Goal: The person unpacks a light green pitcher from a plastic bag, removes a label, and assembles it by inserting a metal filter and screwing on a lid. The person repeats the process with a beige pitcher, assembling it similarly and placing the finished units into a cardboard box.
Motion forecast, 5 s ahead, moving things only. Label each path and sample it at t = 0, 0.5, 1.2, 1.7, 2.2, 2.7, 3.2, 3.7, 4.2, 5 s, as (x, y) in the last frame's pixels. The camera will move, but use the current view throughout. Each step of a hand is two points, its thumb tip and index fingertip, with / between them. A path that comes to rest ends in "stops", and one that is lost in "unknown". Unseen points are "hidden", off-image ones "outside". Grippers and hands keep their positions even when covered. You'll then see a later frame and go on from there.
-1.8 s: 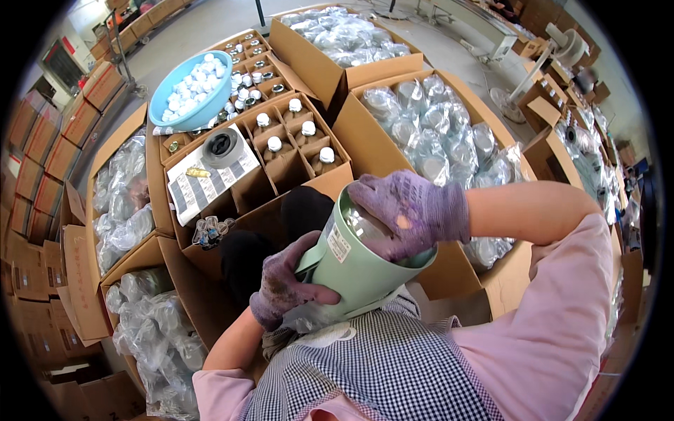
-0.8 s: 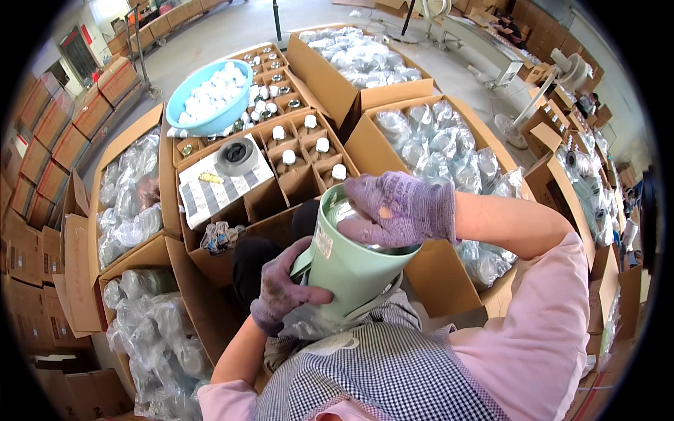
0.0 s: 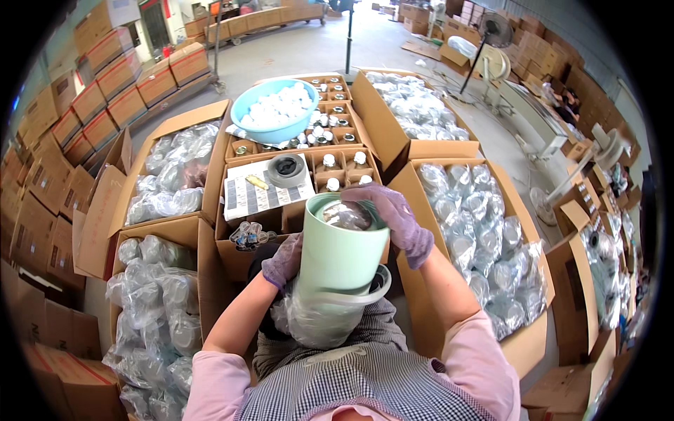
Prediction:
light green pitcher: (337, 263) (313, 249) (311, 247) (310, 243) (310, 243) (310, 243) (310, 243) (308, 242) (313, 250) (322, 255)
round gray screw-on lid: (286, 169) (286, 169) (286, 169) (286, 175) (298, 99) (297, 100) (284, 135) (301, 179) (310, 185) (320, 186)
shiny metal liner: (347, 216) (304, 195) (302, 193) (302, 185) (302, 185) (302, 185) (302, 185) hidden hidden hidden
clear plastic bag: (319, 319) (316, 305) stops
left hand: (317, 242)/(321, 231) (302, 213)/(300, 199) (300, 231)/(302, 215) (259, 187)/(276, 177) (304, 143)/(303, 112) (292, 148)/(267, 101) (269, 164)/(264, 134) (285, 193)/(292, 173) (313, 203)/(310, 180) (320, 197)/(321, 181)
right hand: (362, 210)/(348, 196) (308, 215)/(311, 199) (311, 227)/(313, 213) (278, 181)/(274, 165) (300, 108)/(294, 93) (293, 108)/(294, 90) (306, 132)/(291, 142) (331, 146)/(305, 162) (321, 171)/(297, 175) (338, 169)/(302, 170)

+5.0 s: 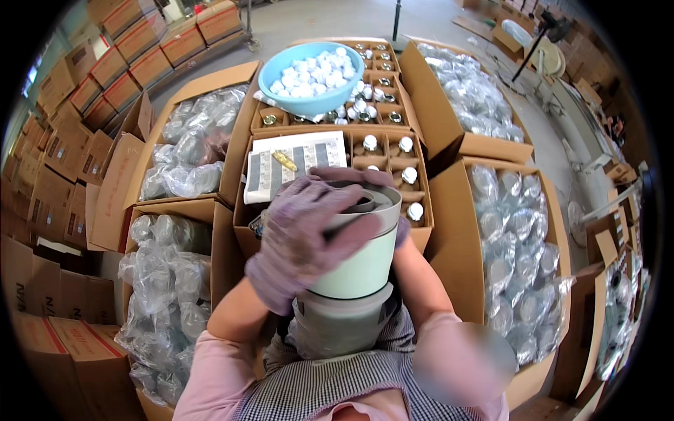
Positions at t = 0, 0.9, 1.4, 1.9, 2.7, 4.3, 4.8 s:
light green pitcher: (345, 279) (333, 270) (321, 274) (330, 271) (342, 274) (345, 282) (336, 285)
round gray screw-on lid: (353, 203) (339, 203) (316, 204) (330, 199) (351, 201) (355, 215) (343, 223)
left hand: (351, 218)/(355, 195) (316, 210)/(328, 195) (264, 208)/(298, 209) (303, 210)/(312, 189) (325, 221)/(327, 185) (346, 226)/(344, 206) (309, 230)/(321, 215)
right hand: (378, 178)/(332, 175) (359, 174)/(330, 177) (340, 189)/(327, 163) (347, 191)/(325, 174) (378, 157)/(336, 166) (378, 186)/(334, 193) (356, 209)/(337, 194)

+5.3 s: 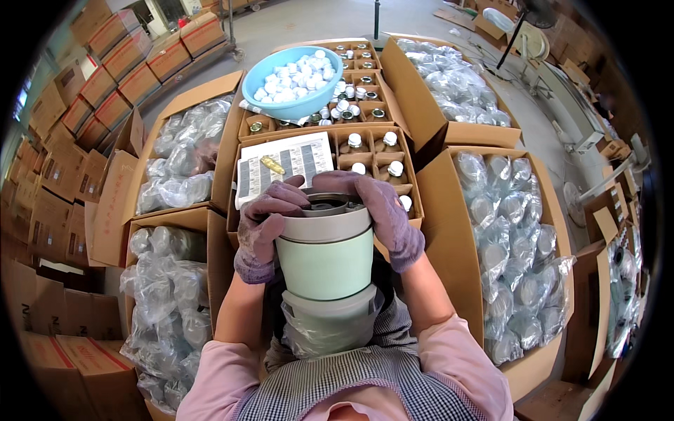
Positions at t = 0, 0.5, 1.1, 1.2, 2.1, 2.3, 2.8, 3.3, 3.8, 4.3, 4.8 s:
light green pitcher: (327, 278) (328, 308) (319, 284) (317, 281) (331, 302) (328, 301) (325, 278) (334, 289) (340, 303) (332, 288) (320, 288)
round gray screw-on lid: (323, 214) (324, 243) (300, 218) (298, 215) (324, 238) (320, 236) (312, 205) (335, 223) (343, 233) (331, 225) (309, 220)
left hand: (287, 224)/(297, 212) (305, 244)/(337, 219) (309, 206)/(300, 204) (303, 199)/(296, 197) (309, 239)/(332, 223) (315, 233)/(325, 225) (307, 199)/(308, 193) (341, 234)/(339, 215) (347, 252)/(352, 228) (331, 227)/(332, 211) (283, 223)/(305, 213)
right hand: (349, 196)/(327, 187) (375, 216)/(328, 173) (336, 196)/(324, 183) (333, 193)/(322, 181) (362, 196)/(313, 177) (353, 193)/(320, 195) (353, 180)/(339, 182) (355, 191)/(310, 198) (352, 212)/(315, 212) (349, 200)/(321, 194) (342, 207)/(327, 188)

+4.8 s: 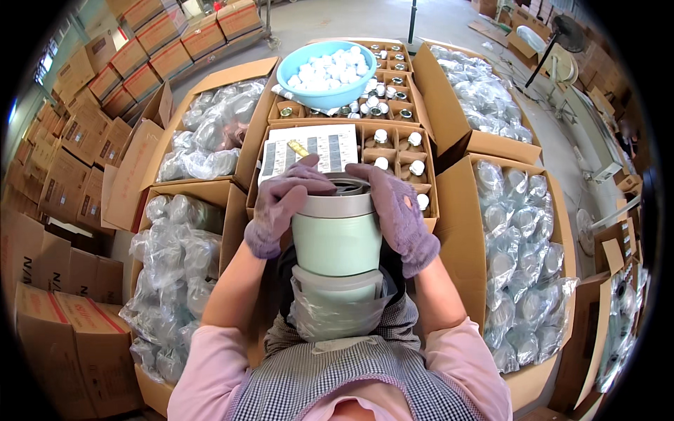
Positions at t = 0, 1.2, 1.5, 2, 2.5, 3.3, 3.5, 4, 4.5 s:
light green pitcher: (337, 261) (346, 255) (349, 253) (348, 257) (347, 261) (347, 257) (335, 267) (346, 267) (352, 264)
round gray screw-on lid: (335, 195) (350, 198) (358, 198) (356, 187) (354, 204) (358, 199) (336, 215) (357, 205) (362, 202)
left hand: (312, 192)/(332, 187) (300, 190)/(336, 196) (344, 199)/(348, 186) (298, 166)/(328, 188) (299, 198)/(336, 202) (347, 208)/(359, 184) (295, 217)/(326, 208) (356, 253)/(352, 188) (351, 230)/(350, 189)
right hand: (366, 187)/(354, 169) (377, 196)/(365, 180) (386, 158)/(344, 179) (397, 175)/(377, 178) (386, 197)/(369, 182) (403, 203)/(355, 182) (342, 229)/(346, 196) (363, 256)/(362, 172) (423, 190)/(357, 170)

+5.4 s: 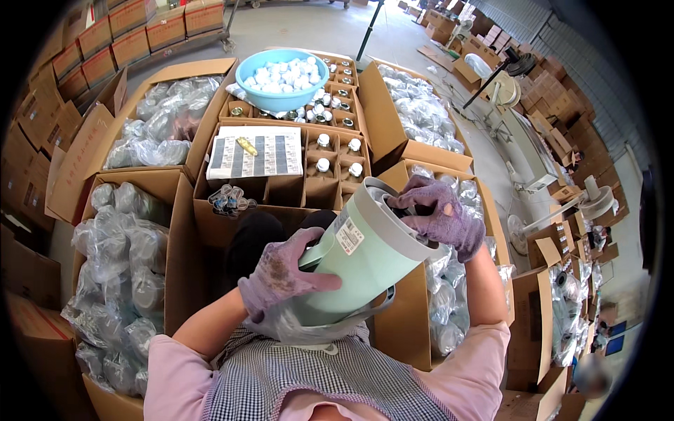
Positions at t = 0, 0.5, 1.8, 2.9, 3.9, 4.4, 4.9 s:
light green pitcher: (356, 261) (331, 239) (345, 243) (323, 260) (331, 244) (179, 271) (85, 278)
round gray screw-on lid: (396, 217) (364, 183) (404, 159) (386, 187) (383, 186) (224, 191) (90, 183)
clear plastic bag: (300, 326) (288, 308) (346, 229) (317, 263) (322, 249) (181, 271) (91, 277)
left hand: (336, 282)/(320, 232) (281, 285)/(287, 227) (301, 283)/(297, 251) (211, 300)/(176, 272) (296, 282)/(284, 247) (170, 295)/(153, 268) (64, 337)/(48, 330)
right hand: (397, 224)/(394, 204) (373, 179)/(371, 180) (470, 164)/(447, 162) (396, 198)/(395, 196) (424, 192)/(419, 188) (300, 192)/(292, 185) (265, 217)/(256, 209)

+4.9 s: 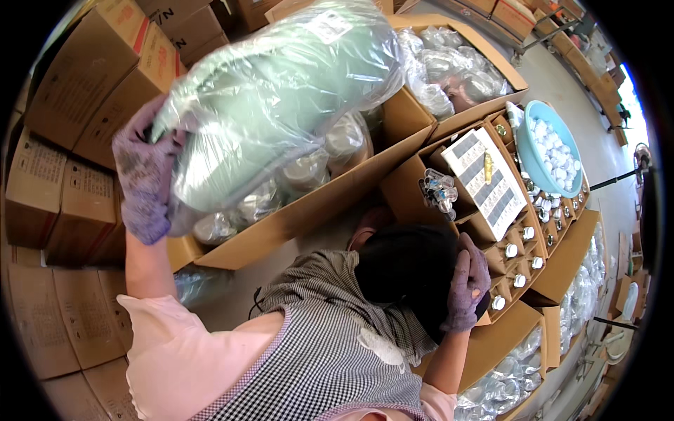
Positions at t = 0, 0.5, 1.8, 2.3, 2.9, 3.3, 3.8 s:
light green pitcher: (279, 105) (366, 223) (461, 36) (470, 57) (469, 77) (466, 71) (458, 83)
round gray screw-on lid: (384, 47) (414, 201) hidden hidden hidden hidden hidden
clear plastic bag: (279, 105) (366, 223) (453, 30) (470, 57) (469, 77) (465, 70) (458, 83)
left hand: (188, 121)/(175, 96) (328, 188)/(330, 157) (440, 27)/(448, 14) (457, 96)/(458, 94) (444, 108)/(443, 105) (437, 101)/(437, 101) (444, 114)/(446, 117)
right hand: (466, 254)/(465, 237) (470, 288)/(475, 274) (489, 264)/(489, 256) (481, 251)/(482, 244) (471, 247)/(475, 240) (468, 249)/(471, 241) (464, 241)/(467, 234)

